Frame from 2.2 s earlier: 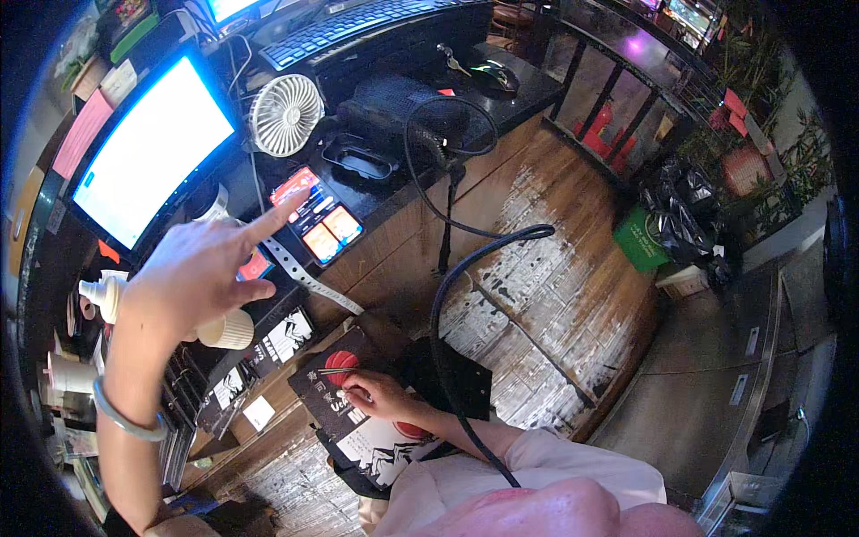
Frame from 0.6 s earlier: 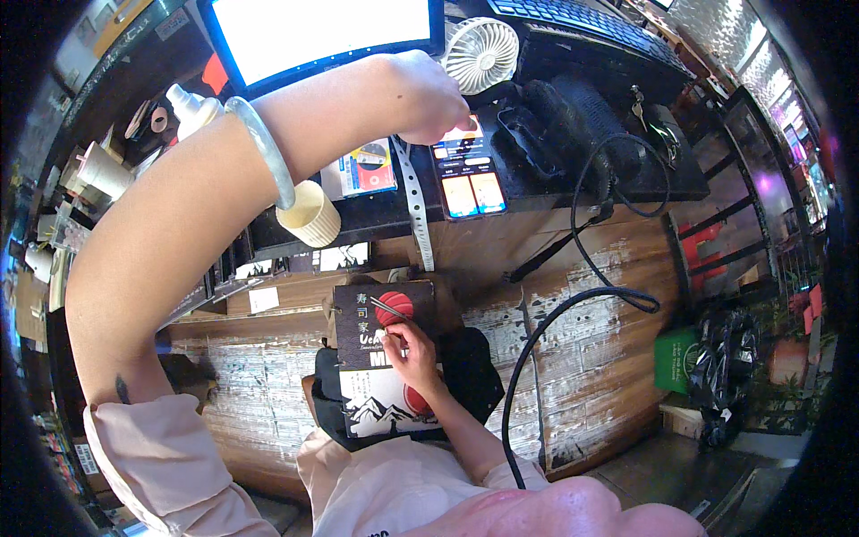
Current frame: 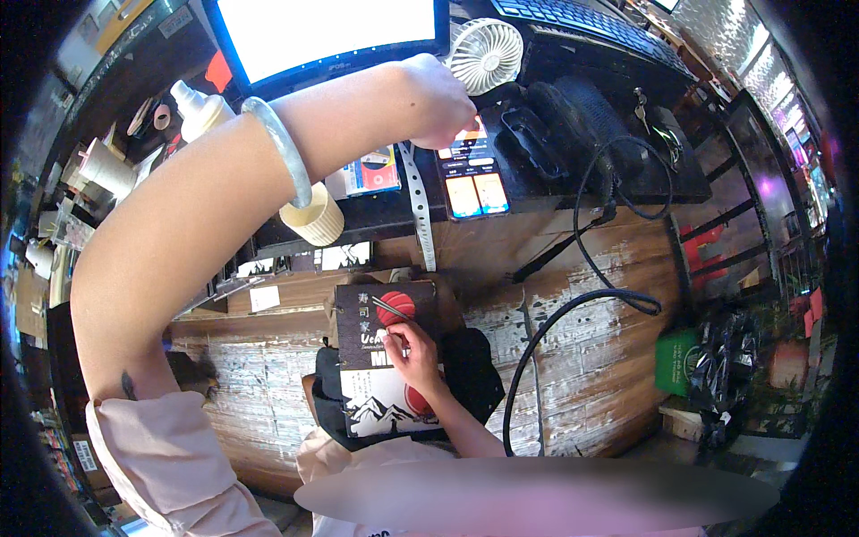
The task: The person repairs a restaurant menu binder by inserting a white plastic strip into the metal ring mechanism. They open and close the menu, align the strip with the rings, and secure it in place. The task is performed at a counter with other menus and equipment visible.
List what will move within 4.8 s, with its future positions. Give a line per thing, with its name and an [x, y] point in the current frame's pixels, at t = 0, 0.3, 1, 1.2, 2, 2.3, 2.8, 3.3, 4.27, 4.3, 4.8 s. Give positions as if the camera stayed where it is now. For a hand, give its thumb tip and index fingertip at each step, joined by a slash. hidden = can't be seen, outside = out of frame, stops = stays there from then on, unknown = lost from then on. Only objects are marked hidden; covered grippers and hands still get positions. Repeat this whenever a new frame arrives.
sushi menu binder: [389, 360] [389, 360] [378, 365] [384, 370] [362, 367] [327, 370] [337, 368] [329, 373] [325, 368] stops
crumpled white tissue: hidden hidden [502, 328] [492, 329] [500, 327] [477, 329] [364, 337] [259, 391] [248, 389] [245, 368] [249, 366]
left hand: [436, 122]/[474, 131] [406, 131]/[467, 106] [375, 305]/[375, 289] [379, 303]/[380, 286] [279, 278]/[307, 268] [233, 333]/[250, 319] [228, 356]/[255, 353] [233, 367]/[254, 356] stops
right hand: [386, 338]/[392, 331] [391, 335]/[394, 328] [508, 326]/[507, 320] [496, 328]/[496, 322] [503, 323]/[504, 318] [478, 326]/[483, 316] [368, 346]/[370, 328] [273, 401]/[263, 395] [261, 388]/[252, 384] [259, 373]/[249, 369] [261, 367]/[248, 362]

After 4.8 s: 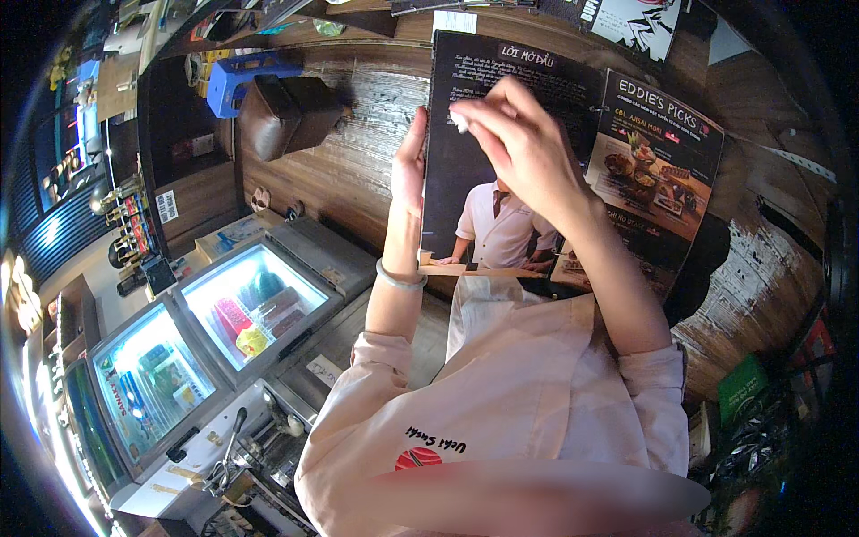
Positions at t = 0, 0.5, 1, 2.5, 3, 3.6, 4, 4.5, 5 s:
sushi menu binder: [577, 172] [576, 172] [577, 173] [580, 174] [584, 176] [579, 179] [585, 181] [587, 181] [593, 184]
crumpled white tissue: [460, 119] [455, 189] [465, 226] [439, 171] [462, 97] [467, 199] [446, 173] [435, 247] [462, 240]
left hand: [409, 112]/[456, 101] [411, 111]/[471, 102] [407, 114]/[452, 109] [397, 113]/[449, 92] [398, 112]/[447, 88] [399, 104]/[450, 72] [392, 90]/[452, 55] [411, 87]/[463, 55] [424, 86]/[477, 57]
right hand: [479, 127]/[463, 113] [470, 207]/[458, 186] [475, 259]/[462, 238] [440, 156]/[449, 157] [466, 114]/[474, 110] [484, 206]/[480, 200] [456, 207]/[456, 196] [450, 258]/[441, 245] [475, 253]/[469, 240]

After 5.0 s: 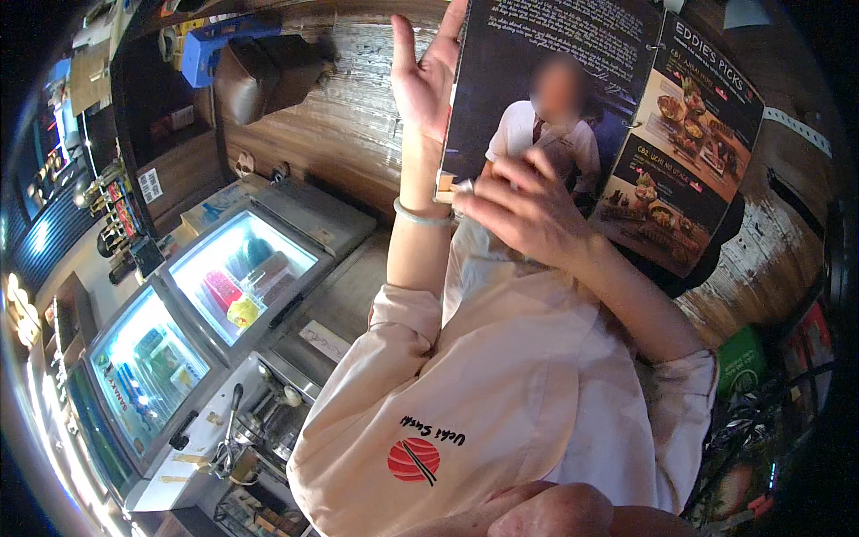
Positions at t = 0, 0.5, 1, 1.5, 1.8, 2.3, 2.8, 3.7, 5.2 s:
sushi menu binder: [617, 129] [627, 114] [621, 117] stops
crumpled white tissue: [463, 191] [554, 162] [504, 142] [543, 41] [543, 45] [579, 113] [586, 102] [590, 78] [467, 10]
left hand: [413, 13]/outside [465, 40]/[464, 11] [449, 48]/[474, 39] [478, 67]/[479, 42] [473, 67]/[477, 43] [446, 10]/[474, 7] [433, 4]/[468, 4] [428, 3]/[460, 9] [438, 18]/[474, 10]
right hand: [479, 206]/[471, 191] [570, 151]/[574, 145] [525, 137]/[521, 126] [554, 62]/[549, 45] [555, 73]/[553, 60] [582, 132]/[581, 107] [595, 118]/[591, 91] [591, 93]/[591, 66] [497, 15]/outside

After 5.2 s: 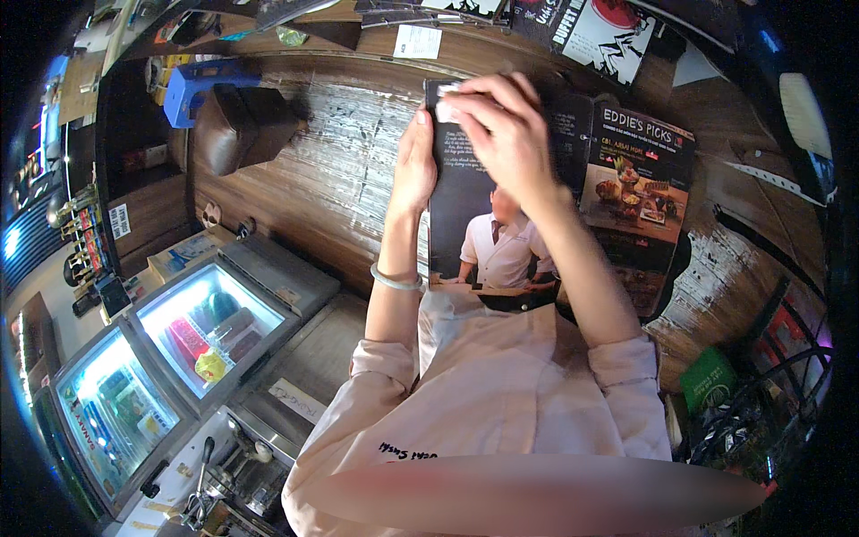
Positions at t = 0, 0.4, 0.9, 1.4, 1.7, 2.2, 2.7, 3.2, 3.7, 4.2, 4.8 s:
crumpled white tissue: [447, 105] [474, 102] [433, 102] [603, 124] [514, 159] [536, 146] [550, 107] [448, 202] [429, 181] [442, 131] [608, 229]
left hand: [421, 109]/[450, 98] [468, 150]/[452, 104] [469, 148]/[457, 112] [462, 148]/[447, 114] [423, 122]/[435, 109] [407, 114]/[436, 103] [422, 110]/[449, 107] [412, 121]/[441, 86] [392, 120]/[436, 83] [397, 122]/[440, 88] [388, 138]/[413, 126]
right hand: [471, 110]/[461, 96] [477, 107]/[472, 96] [458, 111]/[451, 100] [602, 135]/[605, 121] [527, 164]/[524, 154] [541, 174]/[536, 162] [553, 120]/[551, 112] [456, 200]/[448, 195] [444, 186]/[437, 187] [453, 168]/[447, 159] [615, 234]/[619, 223]

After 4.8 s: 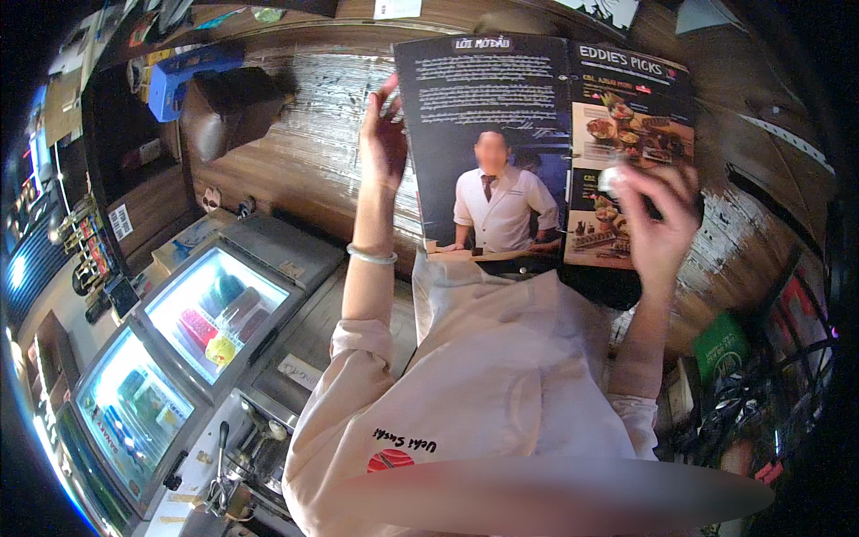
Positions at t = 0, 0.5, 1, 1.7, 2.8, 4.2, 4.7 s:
sushi menu binder: [561, 150] [569, 156] [569, 148] [581, 157] [568, 157] [552, 157] [550, 152]
crumpled white tissue: [611, 180] [690, 192] [694, 217] [613, 108] [583, 146] [658, 125] [636, 284]
left hand: [365, 96]/[393, 82] [580, 52]/[580, 31] [644, 66]/[651, 53] [671, 40]/[674, 67] [651, 25]/[655, 67] [427, 128]/[413, 134] [456, 129]/[421, 105]
right hand: [620, 186]/[623, 173] [692, 199]/[704, 187] [692, 220]/[706, 208] [620, 132]/[628, 122] [590, 163]/[590, 153] [661, 137]/[664, 129] [638, 294]/[642, 286]

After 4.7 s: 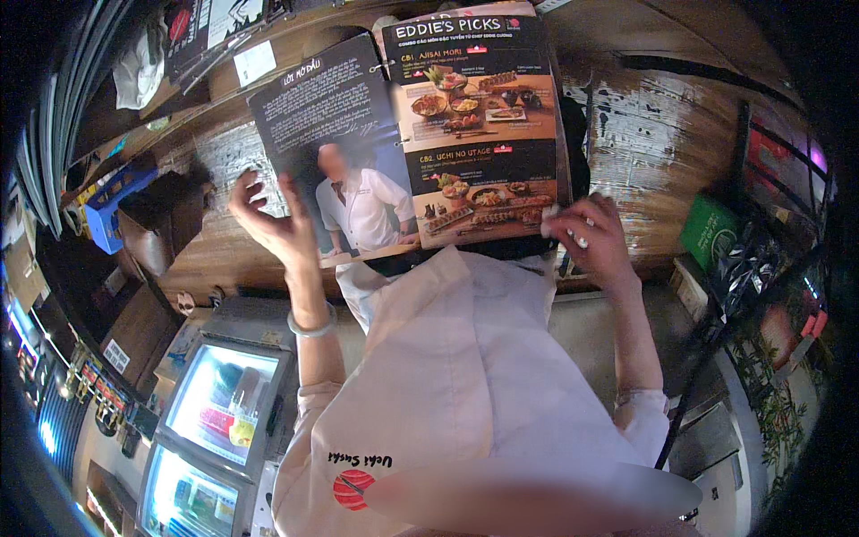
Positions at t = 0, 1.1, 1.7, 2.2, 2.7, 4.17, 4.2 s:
sushi menu binder: [403, 141] [409, 143] [395, 142] [409, 121] stops
crumpled white tissue: [553, 222] [623, 183] [423, 88] hidden hidden hidden hidden
left hand: [300, 172]/[261, 170] [568, 225]/[590, 202] [377, 249]/[347, 218] [401, 210]/[402, 191] [402, 201]/[401, 179] [388, 211]/[400, 190] [388, 212]/[400, 190]
right hand: [562, 230]/[560, 220] [625, 188]/[629, 177] [489, 97]/[485, 41] unknown

